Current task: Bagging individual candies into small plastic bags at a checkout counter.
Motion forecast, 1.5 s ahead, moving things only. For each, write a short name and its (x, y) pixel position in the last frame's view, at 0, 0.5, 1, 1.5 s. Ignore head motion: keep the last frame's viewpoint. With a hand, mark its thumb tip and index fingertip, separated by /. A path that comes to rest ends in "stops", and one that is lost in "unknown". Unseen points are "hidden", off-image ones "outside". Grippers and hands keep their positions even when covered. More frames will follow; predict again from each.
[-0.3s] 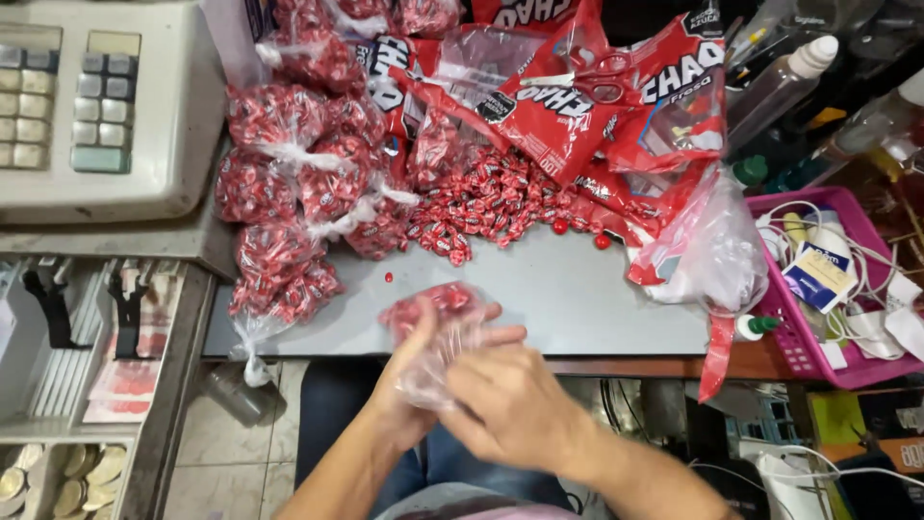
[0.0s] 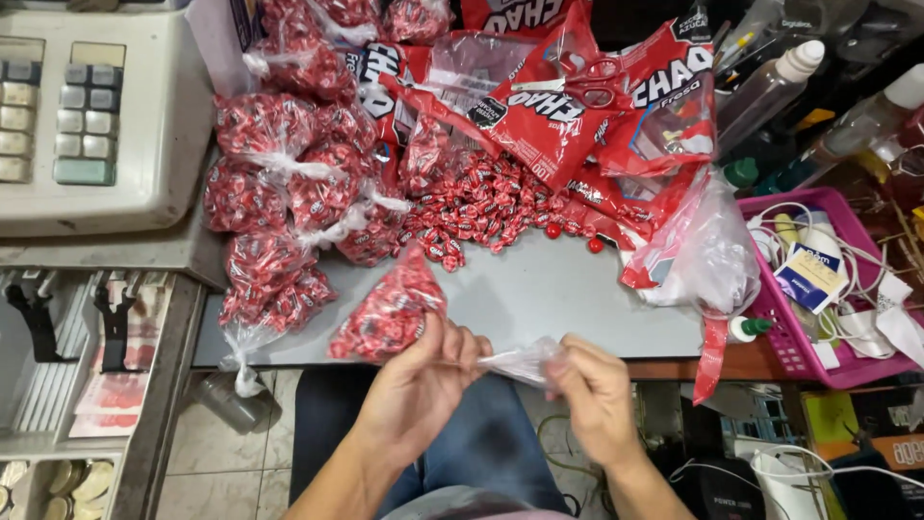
small clear bag of red candies: (393, 313) (433, 297) (504, 369) (502, 337)
left hand: (435, 319)/(448, 356) (467, 346)/(453, 351) (498, 346)/(520, 314) (491, 328)/(489, 318)
right hand: (549, 360)/(547, 392) (494, 385)/(483, 372) (518, 324)/(530, 303) (505, 332)/(527, 323)

